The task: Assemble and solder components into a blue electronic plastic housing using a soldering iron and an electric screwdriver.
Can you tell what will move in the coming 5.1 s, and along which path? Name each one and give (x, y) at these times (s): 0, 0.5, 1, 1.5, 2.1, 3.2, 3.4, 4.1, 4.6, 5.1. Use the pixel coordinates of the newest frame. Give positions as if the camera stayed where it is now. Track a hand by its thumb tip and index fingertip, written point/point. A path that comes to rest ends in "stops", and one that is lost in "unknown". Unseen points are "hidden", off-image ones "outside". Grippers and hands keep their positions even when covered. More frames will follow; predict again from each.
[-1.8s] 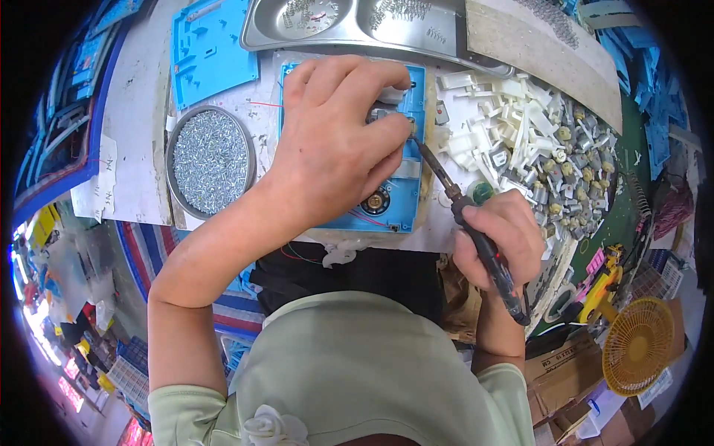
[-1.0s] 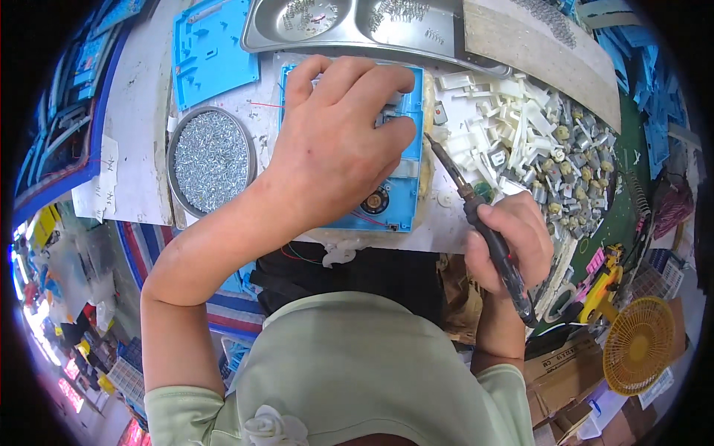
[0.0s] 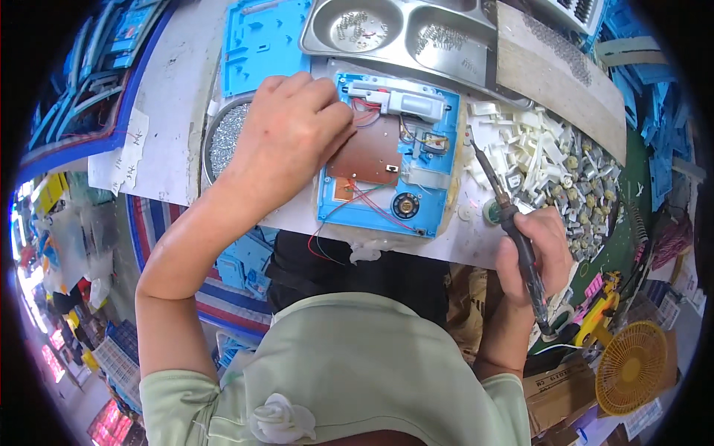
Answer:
black soldering iron: (513, 224) (498, 167) (459, 112) (455, 113) (513, 175) (467, 198) (471, 200) (471, 195) stops
thin red wire: (359, 120) (366, 109) (396, 117) (393, 120) (398, 117) (399, 115) (399, 114) (391, 119) stops
left hand: (342, 126)/(349, 115) (391, 122)/(387, 108) (406, 127)/(397, 119) (403, 134)/(404, 127) (394, 124)/(382, 118) stops
right hand: (501, 234)/(522, 212) (469, 187)/(499, 146) (423, 126)/(448, 75) (420, 124)/(442, 78) (494, 179)/(518, 151) (450, 197)/(458, 175) (455, 201)/(466, 178) (452, 192)/(460, 168) stops

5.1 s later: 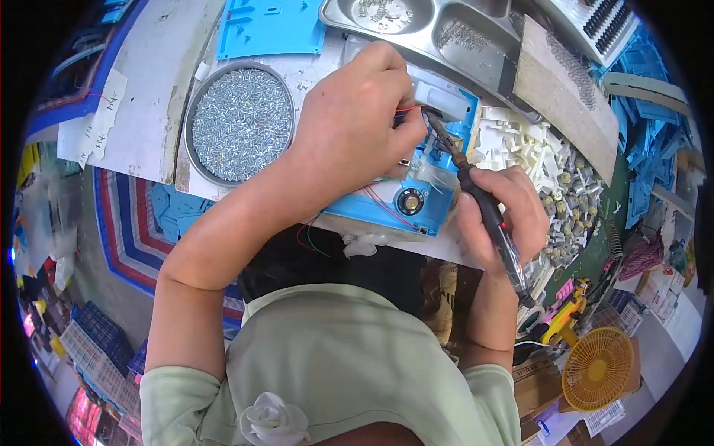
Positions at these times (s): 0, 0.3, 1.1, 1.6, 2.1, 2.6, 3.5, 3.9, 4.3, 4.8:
black soldering iron: (480, 196) (493, 215) (523, 235) (543, 225) (503, 171) (532, 270) (490, 266) (495, 266) stops
thin red wire: (408, 109) (409, 108) (401, 108) (395, 103) stops
left hand: (410, 111)/(395, 104) (410, 111)/(395, 104) (406, 112)/(392, 102) (430, 161)/(433, 154) (420, 154)/(416, 148) (412, 173)/(418, 168) (405, 182)/(409, 175) (405, 183)/(410, 176) (406, 186)/(411, 179) (400, 187)/(414, 183)
right hand: (460, 191)/(477, 170) (471, 209)/(494, 189) (495, 226)/(519, 210) (498, 221)/(532, 189) (447, 161)/(473, 120) (499, 264)/(522, 238) (466, 260)/(478, 237) (470, 264)/(486, 239) (475, 268)/(491, 241) (468, 265)/(482, 240)

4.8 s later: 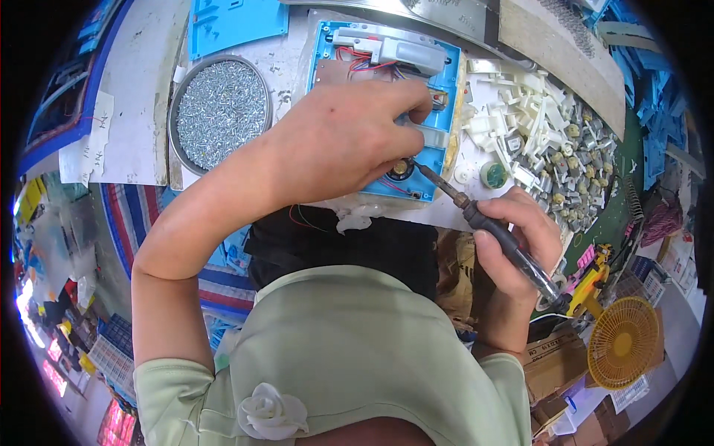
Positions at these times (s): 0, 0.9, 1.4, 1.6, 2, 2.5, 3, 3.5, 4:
black soldering iron: (491, 227) (509, 231) (558, 249) (629, 274) (636, 241) (636, 213) stops
left hand: (389, 153)/(402, 146) (388, 149)/(393, 143) (357, 154)/(388, 144) (350, 145)/(375, 133) (350, 140)/(382, 127) (366, 121)/(391, 112) (401, 113)/(425, 95) (405, 117)/(429, 94) (396, 117)/(420, 92)
right hand: (473, 231)/(485, 202) (492, 234)/(507, 205) (543, 257)/(561, 228) (623, 278)/(628, 269) (636, 239)/(639, 232) (437, 99)/(459, 103) (451, 104)/(463, 109) (447, 101)/(462, 114) (435, 101)/(448, 98)

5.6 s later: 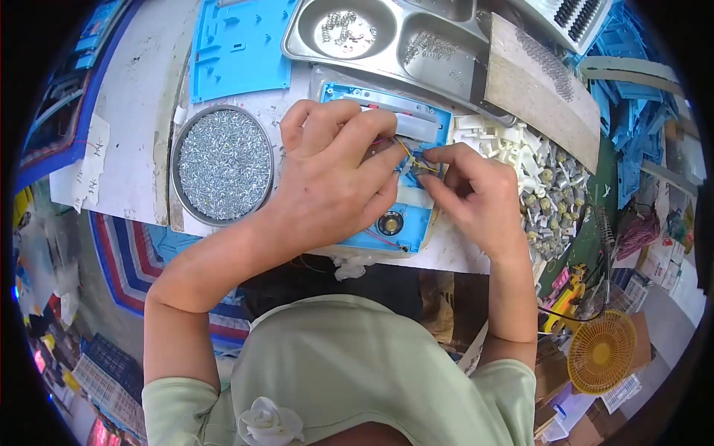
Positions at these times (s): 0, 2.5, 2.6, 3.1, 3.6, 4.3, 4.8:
blue plastic housing cover: hidden hidden (680, 175) (424, 105) (395, 159) (379, 156) (369, 157)
small metal motor: (425, 167) (433, 180) (433, 180) hidden hidden hidden hidden
left hand: (378, 174)/(398, 150) (373, 161)/(383, 119) (408, 173)/(426, 109) (349, 119)/(371, 74) (360, 181)/(343, 102) (325, 198)/(313, 147) (315, 183)/(306, 186)

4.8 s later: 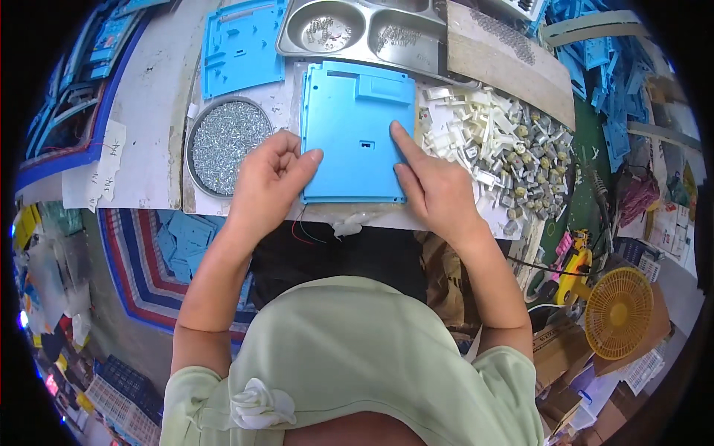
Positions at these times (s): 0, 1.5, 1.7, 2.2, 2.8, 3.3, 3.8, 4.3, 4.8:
blue plastic housing cover: (357, 134) (346, 144) stops
left hand: (311, 157)/(304, 161) (230, 156)/(223, 152) (234, 153)/(229, 151) (228, 144)/(223, 152) (311, 93)/(298, 91) (248, 138)/(236, 130) (235, 150)/(226, 147) (216, 147)/(207, 154) (281, 161)/(276, 156)
right hand: (397, 168)/(391, 125) (404, 171)/(400, 130) (314, 128)/(309, 120) (317, 91)/(321, 85) (406, 78)/(408, 73) (271, 88)/(263, 78) (245, 120)/(248, 115) (234, 122)/(238, 117) (418, 120)/(416, 111)

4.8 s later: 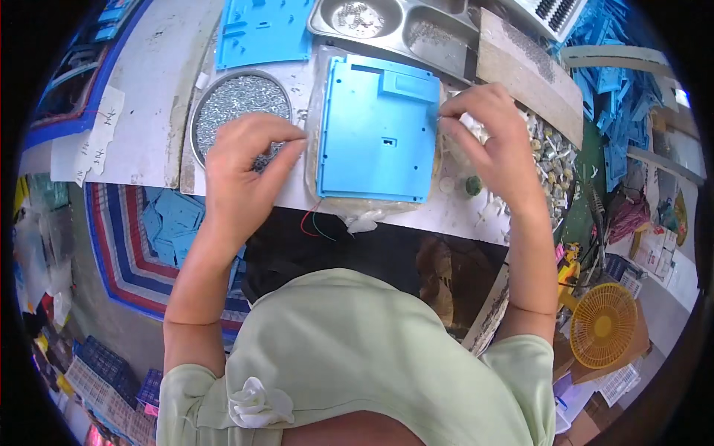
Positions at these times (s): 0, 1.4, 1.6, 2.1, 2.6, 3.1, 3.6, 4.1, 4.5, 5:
gray electric screwdriver: hidden hidden (567, 52) (581, 228) (565, 183) (567, 265) (550, 258) (535, 268) (540, 231) (553, 155)
left hand: (299, 145)/(296, 139) (237, 117)/(224, 121) (298, 138)/(283, 135) (369, 194)/(371, 185) (257, 125)/(248, 114) (242, 107)/(231, 108) (239, 99)/(223, 107) (374, 178)/(380, 166) (371, 176)/(370, 169) (367, 178)/(370, 168)

